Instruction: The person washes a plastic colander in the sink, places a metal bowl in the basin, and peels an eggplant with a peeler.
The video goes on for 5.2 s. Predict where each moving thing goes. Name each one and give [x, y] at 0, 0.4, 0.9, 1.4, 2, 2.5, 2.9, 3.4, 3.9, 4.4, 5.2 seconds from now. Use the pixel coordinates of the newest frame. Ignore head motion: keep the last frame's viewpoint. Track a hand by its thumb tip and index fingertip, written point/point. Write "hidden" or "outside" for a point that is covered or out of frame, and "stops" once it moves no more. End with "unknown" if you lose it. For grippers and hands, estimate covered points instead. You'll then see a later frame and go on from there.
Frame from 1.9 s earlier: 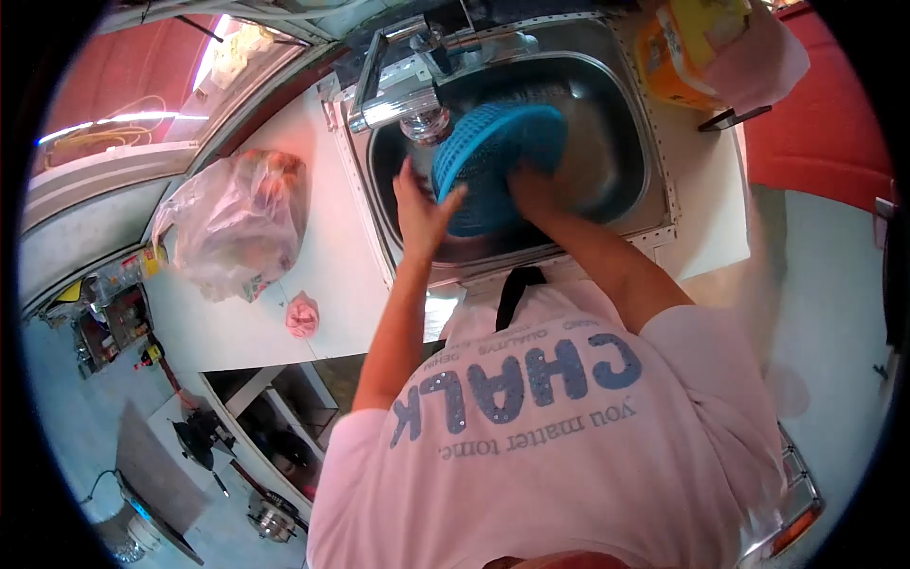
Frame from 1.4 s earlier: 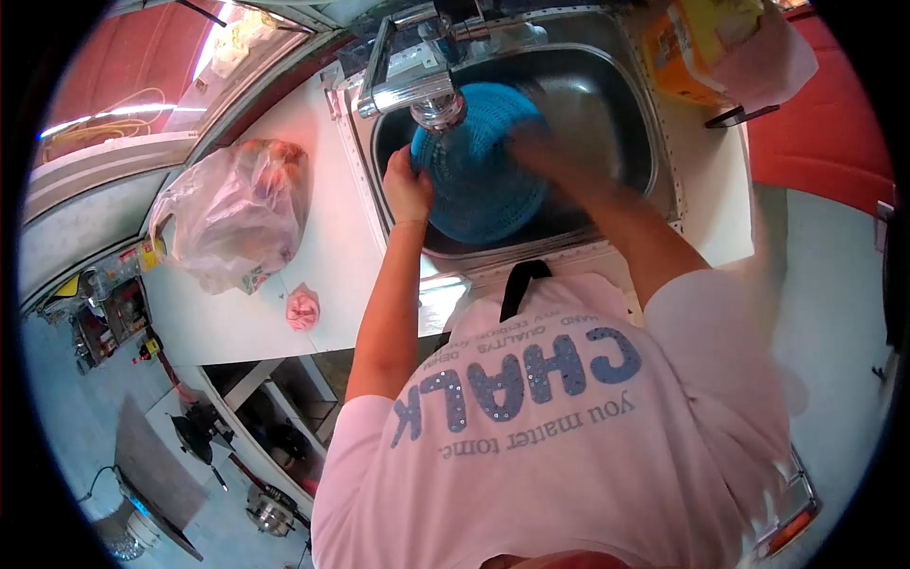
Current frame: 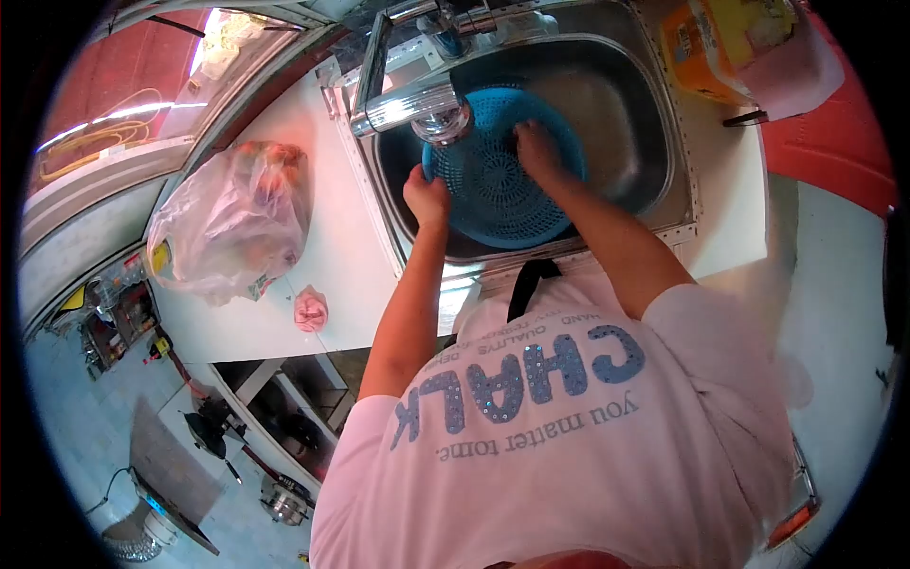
blue plastic colander: [502, 168] [500, 153] [532, 162] [494, 177] [492, 178] [496, 175] [473, 175] [472, 173] [483, 166] [485, 180] [504, 178]
dark steel wool scrubber: [520, 132] [523, 140] [676, 136] [523, 159] [480, 147] [503, 107] [493, 154] [518, 139] [495, 131] [498, 219] [457, 168]
left hand: [432, 179]/[429, 168] [427, 164]/[401, 151] [525, 216]/[521, 208] [436, 177]/[453, 170] [428, 178]/[444, 176] [429, 176]/[444, 175] [407, 181]/[423, 176] [401, 177]/[418, 173] [421, 161]/[433, 166] [419, 151]/[431, 161] [448, 133]/[451, 142]
right hand: [510, 149]/[506, 144] [514, 147]/[512, 132] [691, 127]/[675, 110] [524, 164]/[521, 140] [482, 151]/[474, 137] [505, 111]/[503, 104] [505, 147]/[499, 139] [529, 150]/[523, 141] [496, 136]/[489, 121] [507, 216]/[493, 213] [471, 163]/[471, 156]

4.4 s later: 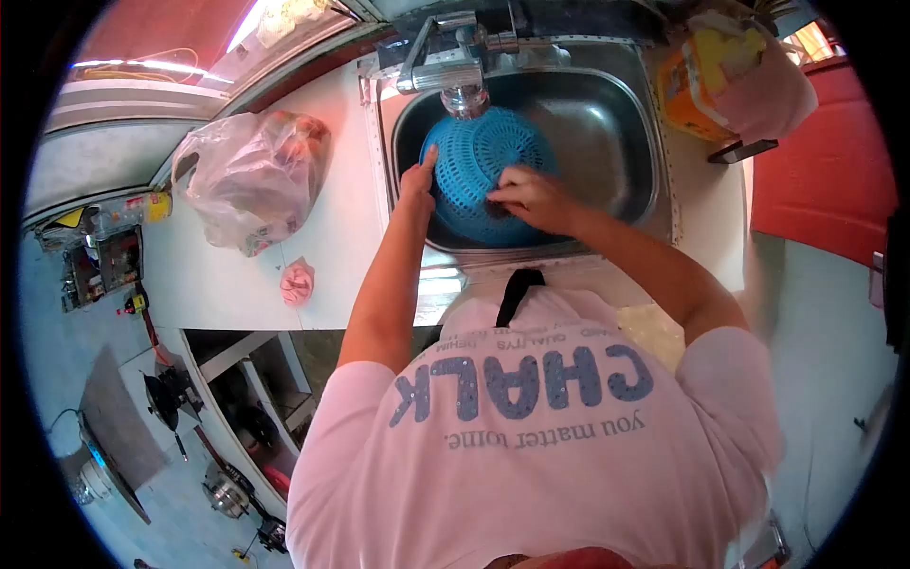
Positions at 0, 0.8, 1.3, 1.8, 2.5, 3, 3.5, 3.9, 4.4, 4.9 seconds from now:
dark steel wool scrubber: [496, 205] [468, 151] [519, 102] [439, 164] [445, 161] [515, 108] [477, 148] [472, 141] [451, 162] [510, 99]
left hand: [436, 143]/[443, 157] [465, 126]/[465, 137] [450, 131]/[461, 161] [416, 134]/[442, 154] [420, 136]/[458, 151] [440, 152]/[449, 178] [427, 147]/[438, 169] [428, 152]/[438, 172] [430, 130]/[454, 163] [427, 129]/[446, 149]
right hand: [504, 202]/[493, 199] [481, 148]/[482, 144] [516, 108]/[521, 104] [450, 156]/[453, 146] [440, 175]/[444, 169] [510, 107]/[516, 108] [484, 155]/[484, 148] [483, 144]/[478, 137] [455, 160]/[457, 153] [504, 98]/[507, 102]

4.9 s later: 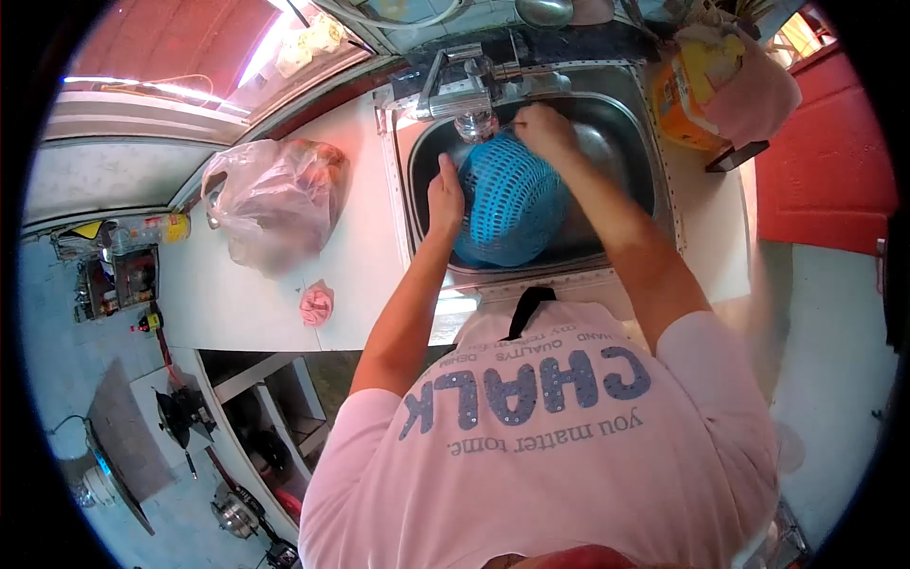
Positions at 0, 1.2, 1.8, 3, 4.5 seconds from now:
dark steel wool scrubber: [516, 125] [495, 136] [527, 130] [504, 152] [508, 134]
left hand: [442, 155]/[460, 174] [443, 158]/[455, 192] [438, 171]/[453, 200] [437, 166]/[446, 188] [430, 174]/[446, 182]
right hand: [511, 124]/[514, 128] [498, 142]/[504, 142] [522, 130]/[525, 129] [504, 153]/[508, 150] [507, 135]/[511, 133]

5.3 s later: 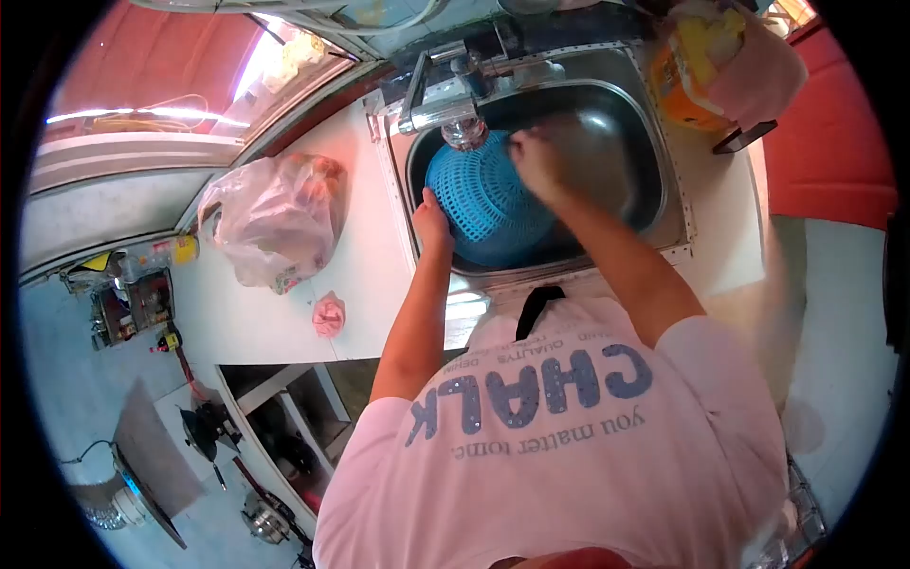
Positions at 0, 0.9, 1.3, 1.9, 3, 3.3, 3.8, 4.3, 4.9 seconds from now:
blue plastic colander: [491, 198] [481, 190] [513, 189] [495, 198] [488, 190] [498, 186] [497, 187] [497, 189] [485, 189]
dark steel wool scrubber: [512, 144] [577, 146] [545, 129] [461, 165] [515, 128] [528, 119] [461, 174] [500, 122] [495, 126]
left hand: [425, 186]/[443, 203] [414, 180]/[434, 199] [448, 176]/[459, 194] [412, 157]/[446, 175] [427, 184]/[436, 204] [440, 177]/[448, 203] [439, 161]/[454, 178] [436, 173]/[454, 188] [421, 195]/[437, 215]
right hand: [511, 151]/[509, 144] [572, 151]/[571, 147] [540, 130]/[540, 124] [471, 169]/[470, 163] [530, 75]/[508, 50] [522, 125]/[524, 109] [478, 175]/[466, 162] [502, 122]/[499, 112] [496, 124]/[496, 116]

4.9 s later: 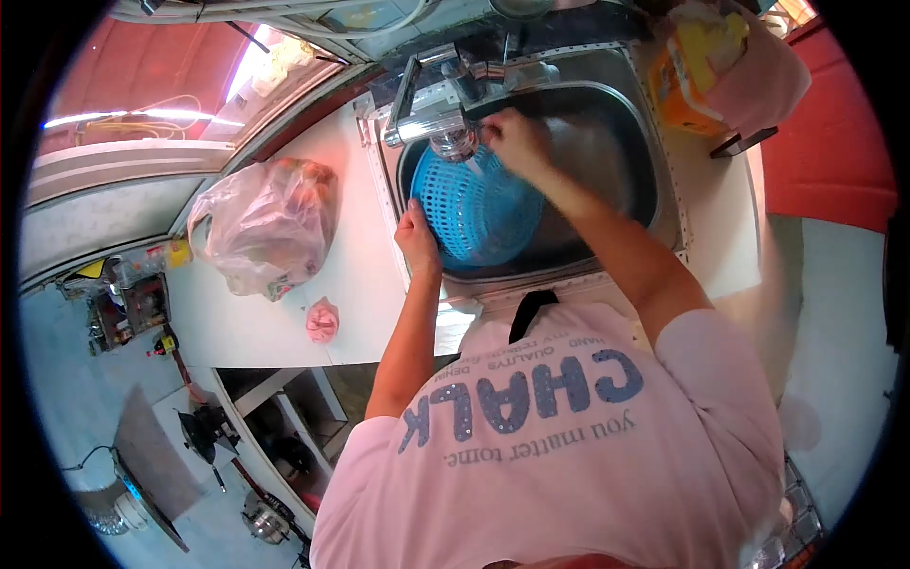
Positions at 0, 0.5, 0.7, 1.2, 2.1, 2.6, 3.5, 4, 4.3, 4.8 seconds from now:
blue plastic colander: [476, 196] [486, 200] [496, 196] [478, 171] [476, 199] [482, 209] [482, 207] [487, 185] [475, 187] [509, 186]
dark steel wool scrubber: [486, 132] [534, 152] [500, 126] [500, 170] [515, 161] [484, 159] [524, 153] [555, 162] [537, 177] [613, 183]
left hand: [412, 203]/[428, 223] [417, 202]/[434, 221] [433, 177]/[445, 198] [419, 183]/[436, 164] [416, 220]/[430, 208] [420, 217]/[437, 212] [413, 207]/[428, 203] [436, 212]/[445, 196] [423, 204]/[433, 188] [518, 227]/[519, 209]
right hand: [487, 130]/[487, 122] [527, 139]/[528, 134] [500, 129]/[500, 122] [507, 186]/[503, 169] [507, 170]/[509, 163] [487, 166]/[484, 159] [528, 155]/[529, 146] [551, 165]/[554, 152] [540, 183]/[543, 168] [613, 175]/[614, 165]

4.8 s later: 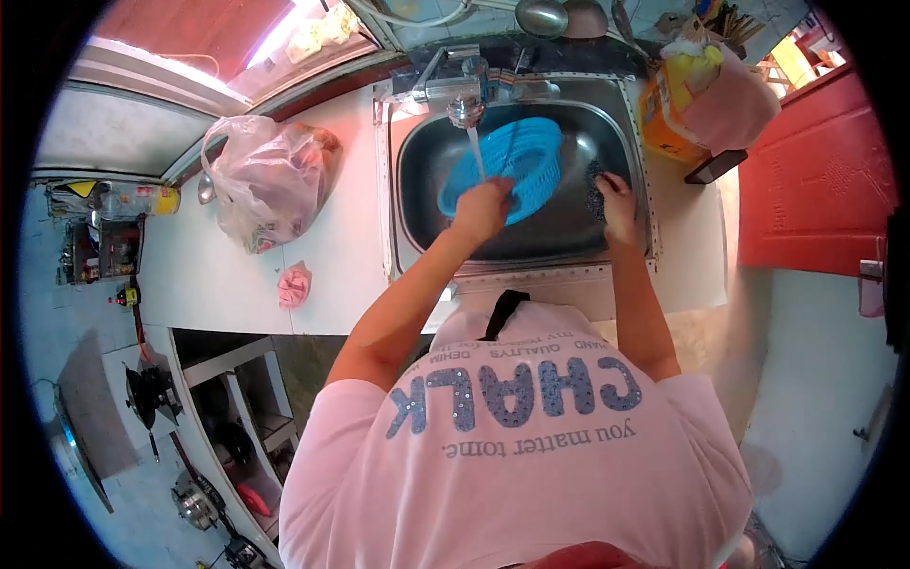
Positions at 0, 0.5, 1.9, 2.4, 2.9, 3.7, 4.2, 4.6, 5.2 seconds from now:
blue plastic colander: [503, 169] [498, 180] [493, 168] [480, 166] [503, 176] [493, 179] [491, 189] [521, 194] [505, 190]
dark steel wool scrubber: [596, 188] [553, 171] [519, 194] [524, 187] [500, 212] [500, 216] [522, 149] [460, 165] [528, 140]
left hand: [505, 206]/[509, 191] [461, 218]/[457, 215] [458, 211]/[462, 196] [452, 214]/[438, 187] [473, 210]/[464, 211] [442, 164]/[440, 151] [435, 167]/[435, 156] [461, 181]/[459, 172] [456, 177]/[450, 165]
right hand: [596, 179]/[598, 173] [555, 167]/[555, 161] [514, 200]/[510, 199] [517, 192]/[516, 184] [498, 216]/[500, 212] [496, 219]/[495, 215] [525, 163]/[522, 161] [476, 169]/[471, 156] [528, 139]/[528, 130]

